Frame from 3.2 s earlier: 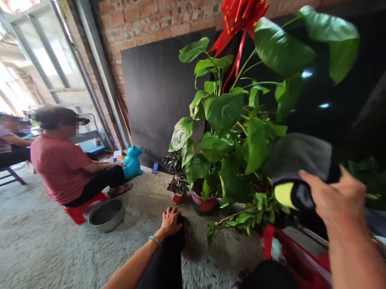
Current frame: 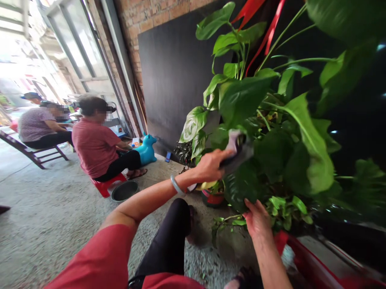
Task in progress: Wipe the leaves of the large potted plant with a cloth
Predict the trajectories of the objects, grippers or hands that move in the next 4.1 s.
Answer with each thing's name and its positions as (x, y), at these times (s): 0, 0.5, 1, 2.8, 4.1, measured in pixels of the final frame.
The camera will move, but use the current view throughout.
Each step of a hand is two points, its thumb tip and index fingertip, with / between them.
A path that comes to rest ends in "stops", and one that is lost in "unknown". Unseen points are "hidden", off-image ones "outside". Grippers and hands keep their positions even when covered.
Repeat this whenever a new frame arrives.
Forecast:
gray and yellow cloth: (234, 154) hidden hidden (233, 175) hidden
right hand: (245, 199)/(249, 199) (246, 201)/(251, 199) (244, 200)/(249, 202) (257, 204)/(263, 204) (252, 209)/(255, 206)

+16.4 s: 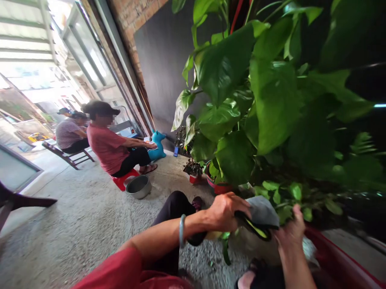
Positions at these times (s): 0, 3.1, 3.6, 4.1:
gray and yellow cloth: (258, 216) (254, 214) (246, 233) (250, 220)
left hand: (239, 218)/(251, 219) (232, 215)/(247, 215) (225, 227)/(238, 232) (226, 218)/(237, 222)
right hand: (292, 204)/(283, 197) (290, 214)/(283, 212) (285, 238)/(275, 234) unknown

